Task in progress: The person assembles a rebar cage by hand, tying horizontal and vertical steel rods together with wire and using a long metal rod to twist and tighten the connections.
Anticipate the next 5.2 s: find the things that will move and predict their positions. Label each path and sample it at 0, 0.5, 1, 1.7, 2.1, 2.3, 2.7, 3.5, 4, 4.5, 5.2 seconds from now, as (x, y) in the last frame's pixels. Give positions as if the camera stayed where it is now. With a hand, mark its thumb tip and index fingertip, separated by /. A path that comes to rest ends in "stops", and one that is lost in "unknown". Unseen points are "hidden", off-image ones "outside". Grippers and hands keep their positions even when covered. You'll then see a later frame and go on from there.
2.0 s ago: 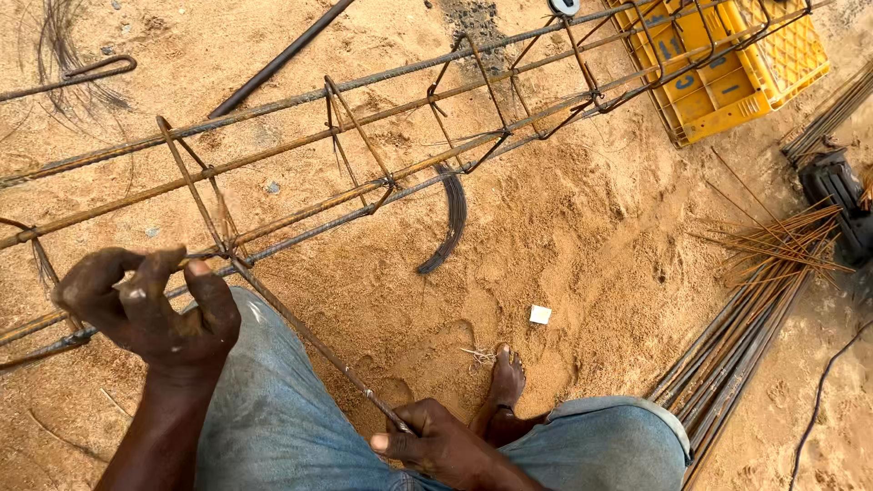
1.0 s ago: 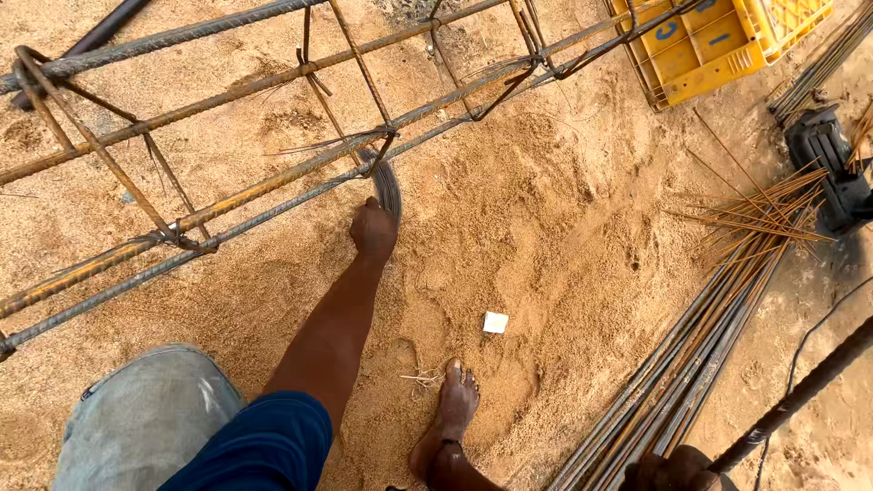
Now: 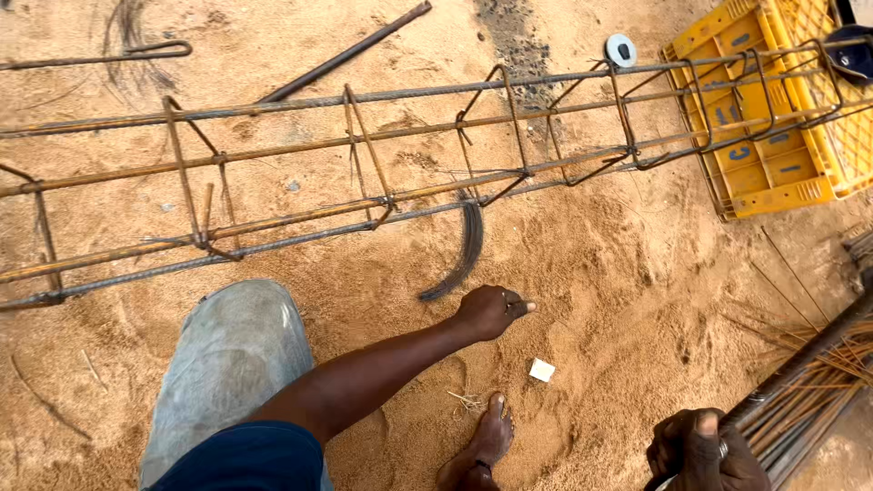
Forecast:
long hooked steel tying rod: (791, 371) (668, 192) (387, 216) (196, 226) (210, 197) (204, 236) (253, 238) (254, 380) (315, 393) (242, 460) (186, 403)
thin piece of tie wire: (518, 304) (440, 378) (213, 306) (3, 331) outside outside (27, 350) outside outside outside (5, 308)
left hand: (534, 309)/(519, 313) (426, 407)/(436, 377) outside/(63, 302) outside outside outside (18, 345)/outside outside (13, 361)/outside (6, 348)/outside (8, 352)/outside
right hand: (700, 400)/(662, 414) (522, 280)/(494, 289) (277, 367)/(280, 343) (4, 355)/(16, 337) outside outside/(21, 360) (64, 306)/(72, 304) (199, 473)/(209, 476) outside outside (233, 471)/outside

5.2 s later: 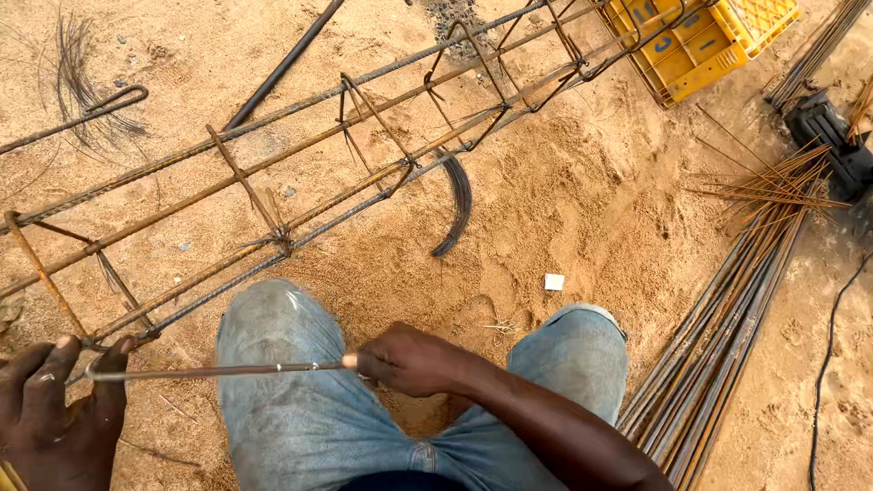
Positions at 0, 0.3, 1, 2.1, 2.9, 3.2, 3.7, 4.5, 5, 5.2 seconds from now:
long hooked steel tying rod: (273, 368) (298, 312) (627, 77) (509, 65) (420, 94) (428, 126) stops
thin piece of tie wire: hidden hidden hidden hidden hidden (301, 331) (157, 391) outside outside outside
left hand: (114, 377)/(79, 374) (253, 364)/(234, 356) (433, 221)/(424, 211) (385, 272)/(384, 278) (377, 281)/(376, 270) (279, 364)/(269, 359) (100, 435)/(94, 414) (24, 239)/(17, 235) (13, 251)/outside outside
right hand: (345, 374)/(376, 391) (459, 273)/(442, 305) (641, 127)/(606, 152) (542, 142)/(516, 150) (419, 230)/(418, 214) (330, 342)/(314, 328) (215, 419)/(194, 404) outside (13, 283)/outside (26, 295)/outside

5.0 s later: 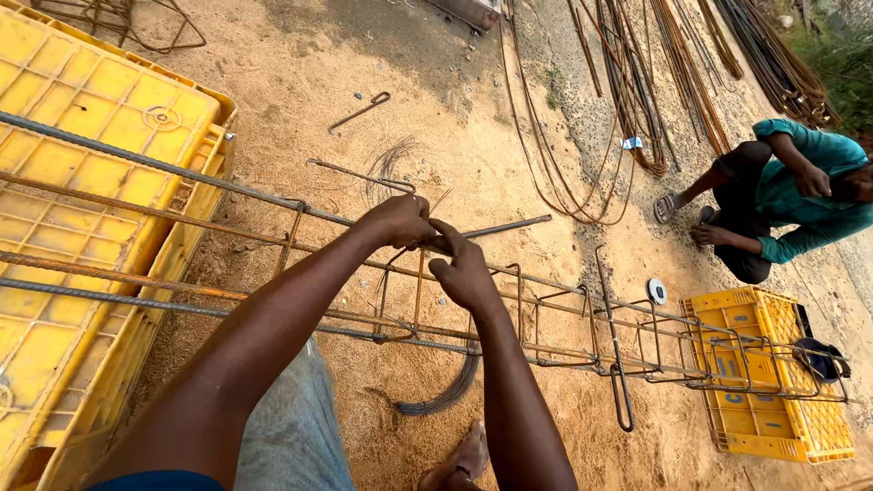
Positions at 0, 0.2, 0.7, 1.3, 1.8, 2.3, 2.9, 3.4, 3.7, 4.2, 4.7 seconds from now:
long hooked steel tying rod: (614, 338) (614, 338) (614, 338) (599, 311) (525, 292) (566, 216) (559, 284) (618, 281) (666, 355) (682, 408) (686, 394)
thin piece of tie wire: (431, 218) (427, 223) (431, 229) (449, 224) (426, 242) (426, 242) (426, 242) hidden hidden hidden hidden
left hand: (434, 237)/(418, 227) (426, 230)/(416, 224) (425, 248)/(422, 229) (445, 231)/(438, 228) (439, 214)/(435, 185) (435, 275)/(413, 248) (434, 274)/(412, 254) (486, 331)/(486, 299) (473, 422)/(458, 428) (451, 395)/(443, 396) (467, 375)/(462, 382)
right hand: (436, 250)/(436, 218) (421, 256)/(427, 230) (478, 250)/(445, 251) (594, 325)/(598, 321) (544, 313)/(552, 309) (591, 221)/(615, 210) (583, 283)/(621, 304) (635, 305)/(652, 320) (646, 381)/(633, 403) (668, 439)/(646, 458) (676, 427)/(648, 445)

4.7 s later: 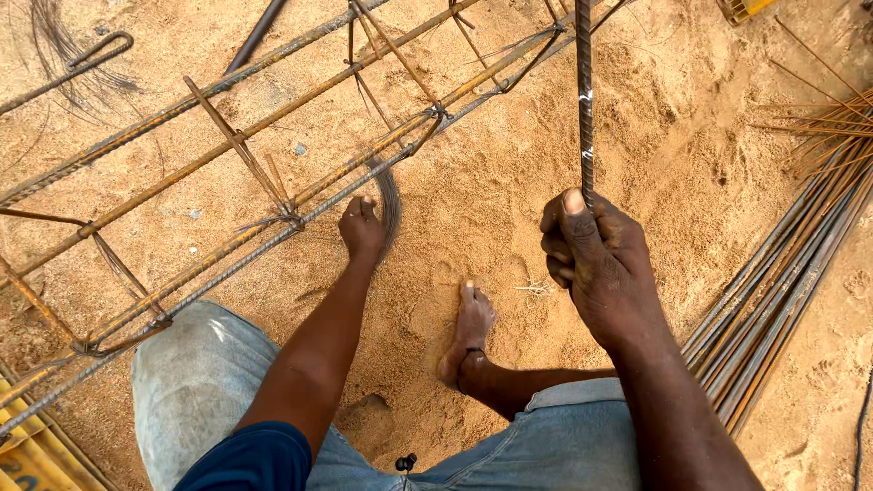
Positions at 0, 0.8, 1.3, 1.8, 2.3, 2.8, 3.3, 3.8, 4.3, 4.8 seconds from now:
long hooked steel tying rod: (585, 109) (416, 193) (293, 248) (308, 188) (151, 58) outside outside (195, 51) (333, 50) outside
thin piece of tie wire: hidden (368, 289) (308, 308) (196, 291) (165, 140) (151, 119) (191, 113) (142, 51) (153, 147) (153, 147)
left hand: (371, 200)/(375, 208) (328, 293)/(340, 271) (289, 268)/(302, 277) (137, 242)/(143, 233) (182, 82)/(149, 69) (194, 109)/(136, 59) (218, 91)/(146, 55) (219, 70)/(199, 62) (171, 44)/outside (181, 98)/(164, 106)
right hand: (574, 198)/(549, 237) (435, 277)/(425, 267) (362, 312)/(362, 297) (361, 283)/(356, 261) (229, 147)/(241, 139) (244, 7)/outside (275, 91)/(268, 85) outside/(263, 79) (412, 63)/(475, 37) outside

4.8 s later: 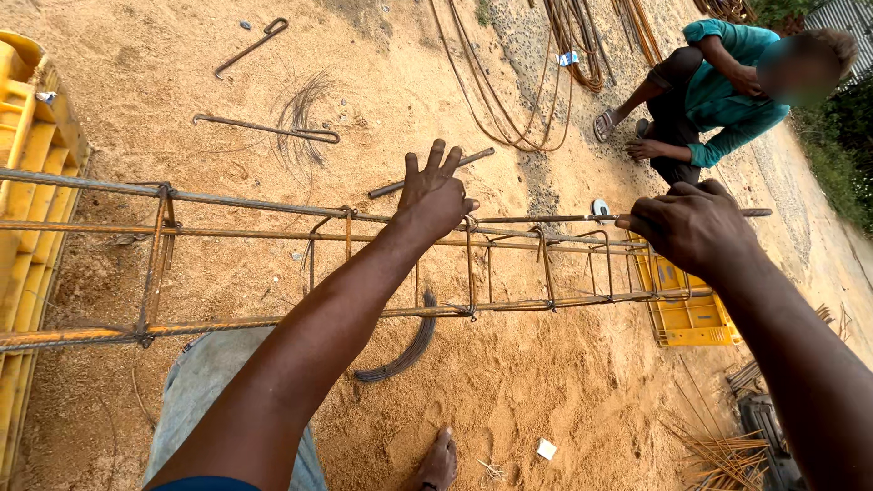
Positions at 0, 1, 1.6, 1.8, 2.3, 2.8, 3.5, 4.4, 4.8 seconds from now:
long hooked steel tying rod: (607, 217) (627, 188) (609, 213) (604, 239) (585, 248) (597, 237) (637, 350) (653, 349) (611, 264)
left hand: (473, 211)/(453, 208) (444, 224)/(443, 225) (439, 227)/(438, 227) (437, 225)/(440, 222) (445, 229)/(441, 227) (449, 221)/(441, 217) (430, 352)/(424, 345) (462, 355)/(453, 354) (474, 366)/(469, 360)
right hand: (617, 226)/(634, 219) (639, 196)/(665, 175) (626, 222)/(659, 207) (616, 241)/(656, 255) (620, 270)/(641, 272) (641, 232)/(652, 236) (612, 344)/(595, 356) (619, 357)/(603, 369) (613, 303)/(623, 307)

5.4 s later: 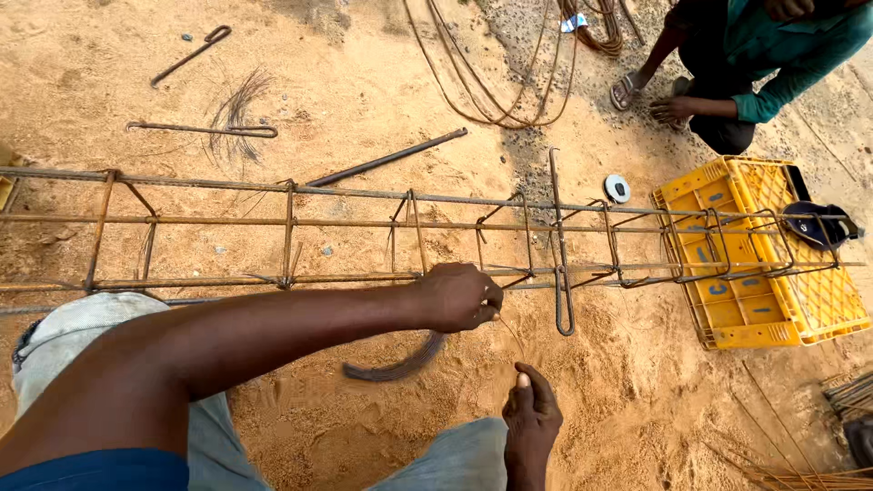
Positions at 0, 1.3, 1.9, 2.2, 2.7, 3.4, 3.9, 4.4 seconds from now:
long hooked steel tying rod: (561, 243) (561, 243) (561, 243) (561, 243) (561, 243) (561, 243) (558, 245) (515, 244)
thin piece of tie wire: (509, 331) (390, 196) (410, 171) (421, 167) (427, 181) (428, 176) (442, 169) (413, 207)
left hand: (494, 317)/(487, 311) (375, 188)/(367, 196) (406, 195)/(406, 193) (405, 202)/(409, 202) (417, 200)/(423, 199) (433, 198)/(421, 194) (425, 187)/(426, 188) (405, 176)/(413, 146)
right hand: (519, 375)/(512, 363) (395, 203)/(394, 205) (407, 177)/(427, 190) (433, 219)/(442, 209) (422, 233)/(436, 209) (442, 223)/(439, 229) (562, 262)/(568, 264) (537, 263)/(557, 267)

